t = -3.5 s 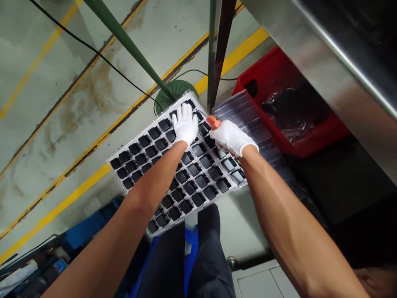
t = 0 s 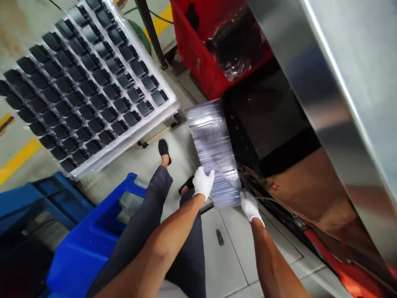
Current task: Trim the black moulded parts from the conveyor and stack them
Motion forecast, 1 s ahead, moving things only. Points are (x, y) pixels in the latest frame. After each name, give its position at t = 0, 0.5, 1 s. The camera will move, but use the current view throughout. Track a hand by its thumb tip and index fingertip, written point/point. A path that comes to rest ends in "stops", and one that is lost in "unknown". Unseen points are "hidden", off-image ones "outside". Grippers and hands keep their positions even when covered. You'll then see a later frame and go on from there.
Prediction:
stack of clear plastic trays: (214, 153) (210, 149) (208, 148)
left hand: (212, 172)/(206, 171) (213, 176)/(202, 166) (207, 177)/(195, 165)
right hand: (241, 191)/(239, 196) (224, 180)/(235, 172) (212, 181)/(226, 172)

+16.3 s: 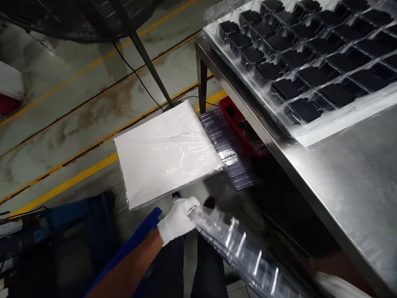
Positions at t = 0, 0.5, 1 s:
empty clear plastic tray: (251, 257) (134, 211) (162, 153)
left hand: (197, 215)/(198, 214) (64, 191)/(66, 192) (124, 154)/(123, 155)

